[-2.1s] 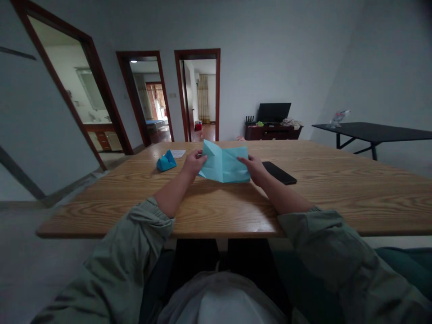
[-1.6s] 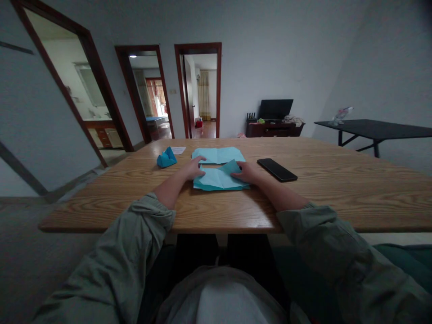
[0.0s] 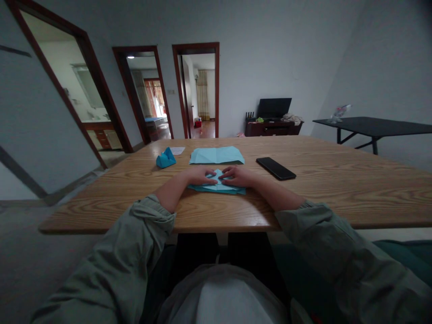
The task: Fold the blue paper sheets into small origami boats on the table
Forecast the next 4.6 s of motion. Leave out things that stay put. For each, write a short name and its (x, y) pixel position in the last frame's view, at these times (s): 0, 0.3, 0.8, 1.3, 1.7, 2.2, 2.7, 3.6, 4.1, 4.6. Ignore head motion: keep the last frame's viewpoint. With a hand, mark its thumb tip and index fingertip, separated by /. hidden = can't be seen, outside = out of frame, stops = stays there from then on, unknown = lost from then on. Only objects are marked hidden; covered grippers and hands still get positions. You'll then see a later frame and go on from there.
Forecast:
light blue folded paper sheet: (218, 183) (218, 184) (217, 184) (218, 183) (223, 182) (218, 183) (218, 182) (219, 180) (221, 162) (220, 177)
left hand: (216, 184)/(218, 177) (216, 183)/(219, 176) (220, 182)/(220, 171) (220, 188)/(221, 172) (224, 181)/(222, 171) (214, 192)/(220, 181) (212, 182)/(212, 181) (216, 185)/(213, 163) (206, 164)/(207, 162) (198, 179)/(203, 176)
right hand: (223, 183)/(219, 179) (223, 183)/(218, 177) (218, 183)/(216, 170) (220, 182)/(218, 169) (224, 178)/(220, 170) (226, 193)/(218, 179) (226, 180)/(227, 181) (225, 182)/(224, 165) (236, 162)/(233, 160) (241, 179)/(233, 176)

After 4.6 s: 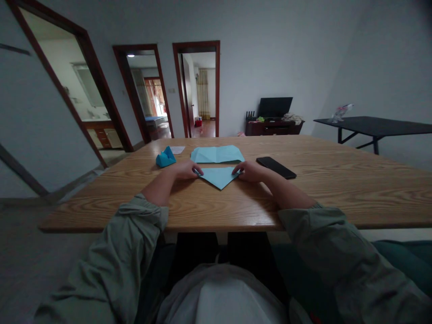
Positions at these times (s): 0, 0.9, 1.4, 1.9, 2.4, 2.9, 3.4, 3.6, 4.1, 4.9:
light blue folded paper sheet: (219, 176) (219, 177) (219, 176) (219, 174) (218, 173) (217, 173) (216, 168) (217, 170) (217, 161) (217, 169)
left hand: (197, 177)/(202, 175) (199, 175)/(201, 175) (201, 175)/(198, 172) (208, 179)/(202, 174) (211, 179)/(202, 170) (214, 186)/(211, 171) (211, 174)/(211, 172) (211, 171)/(210, 172) (206, 164)/(205, 169) (206, 171)/(207, 173)
right hand: (241, 178)/(233, 175) (236, 174)/(235, 175) (235, 174)/(236, 173) (231, 176)/(237, 178) (224, 182)/(232, 171) (220, 188)/(222, 171) (222, 172)/(226, 177) (222, 174)/(224, 170) (233, 168)/(233, 155) (233, 174)/(231, 164)

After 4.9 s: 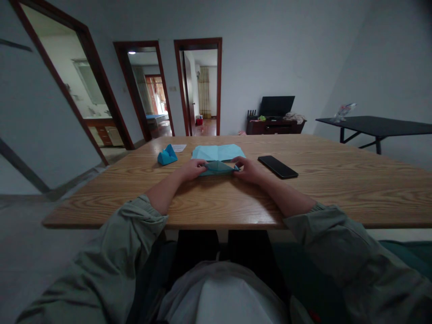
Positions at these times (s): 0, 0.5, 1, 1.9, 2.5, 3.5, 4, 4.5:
light blue folded paper sheet: (218, 167) (217, 160) (216, 159) (216, 159) (220, 153) (220, 154) (220, 158) (219, 168)
left hand: (208, 169)/(208, 171) (207, 162)/(206, 165) (205, 159)/(204, 163) (205, 157)/(205, 161) (202, 156)/(197, 150) (201, 161)/(200, 160) (203, 163)/(202, 157) unknown
right hand: (234, 173)/(232, 163) (235, 166)/(238, 160) (235, 167)/(235, 158) (235, 167)/(232, 165) (236, 163)/(234, 164) (238, 159)/(236, 161) (236, 160)/(237, 153) (237, 170)/(234, 168)

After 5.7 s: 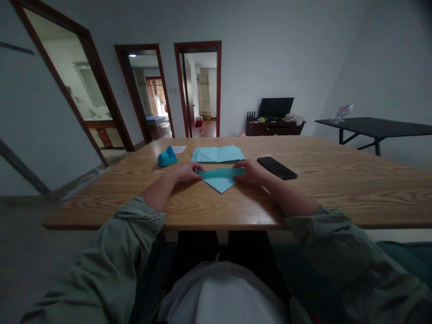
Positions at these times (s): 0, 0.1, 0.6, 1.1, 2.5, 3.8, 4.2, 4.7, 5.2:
left hand: (202, 178)/(204, 172) (203, 179)/(204, 175) (204, 180)/(204, 172) (204, 176)/(201, 173) (203, 180)/(199, 176) (201, 179)/(203, 175) (206, 182)/(207, 173) (209, 182)/(208, 173) (211, 184)/(206, 173)
right hand: (234, 178)/(233, 169) (233, 179)/(234, 175) (233, 179)/(234, 170) (235, 177)/(236, 175) (237, 179)/(244, 176) (240, 177)/(236, 174) stops

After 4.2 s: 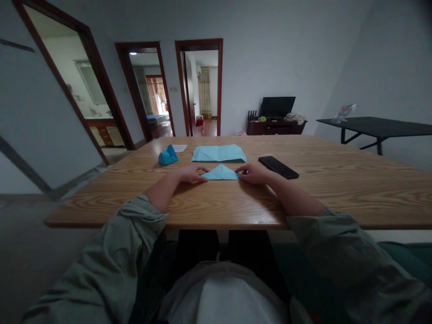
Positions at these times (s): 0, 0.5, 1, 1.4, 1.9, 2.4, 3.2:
left hand: (207, 181)/(208, 172) (209, 181)/(208, 172) (211, 183)/(207, 172) (209, 177)/(205, 172) (199, 173)/(202, 167) (200, 172)/(201, 172) (202, 175)/(202, 175)
right hand: (239, 178)/(235, 173) (237, 179)/(234, 172) (233, 181)/(234, 173) (239, 174)/(238, 172) (242, 169)/(241, 162) (240, 171)/(240, 170) (238, 171)/(238, 171)

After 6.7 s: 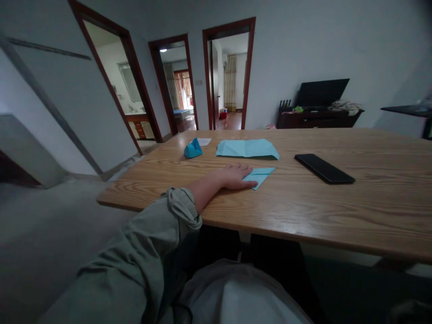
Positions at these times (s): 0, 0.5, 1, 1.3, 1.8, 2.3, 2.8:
light blue folded paper sheet: (257, 176) (258, 178) (265, 183) (262, 185) (259, 181) (261, 167) (258, 160)
left hand: (260, 186)/(257, 169) (260, 198)/(260, 172) (263, 199)/(265, 177) (257, 197)/(263, 176) (253, 187)/(256, 175) (251, 170)/(250, 171) (248, 165)/(245, 162)

